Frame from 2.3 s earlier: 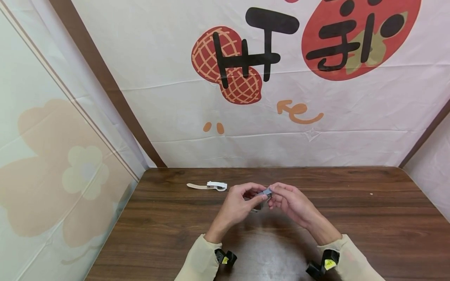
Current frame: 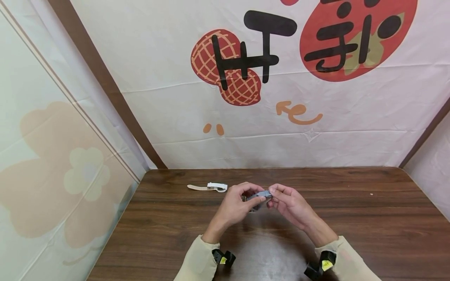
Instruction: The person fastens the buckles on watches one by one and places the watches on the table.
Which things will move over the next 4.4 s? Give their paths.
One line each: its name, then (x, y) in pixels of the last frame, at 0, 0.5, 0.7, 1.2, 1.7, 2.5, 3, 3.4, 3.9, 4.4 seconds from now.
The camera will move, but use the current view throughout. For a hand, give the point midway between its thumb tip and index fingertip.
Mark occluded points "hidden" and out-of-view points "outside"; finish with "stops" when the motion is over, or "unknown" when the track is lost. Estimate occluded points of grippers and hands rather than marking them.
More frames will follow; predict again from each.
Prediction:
light blue-gray watch: (261, 198) (262, 198) (262, 198) (263, 198) (263, 198) (265, 200) (266, 200) (265, 198) (268, 197) (270, 196)

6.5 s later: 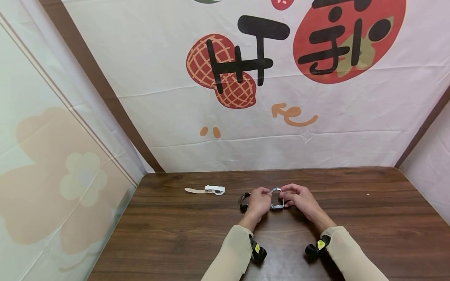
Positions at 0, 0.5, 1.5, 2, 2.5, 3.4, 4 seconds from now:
left hand: (263, 193) (263, 193) (263, 194) (262, 194) (261, 194) (264, 188) (227, 181)
right hand: (272, 192) (271, 193) (272, 194) (272, 194) (273, 193) (273, 193) (274, 183)

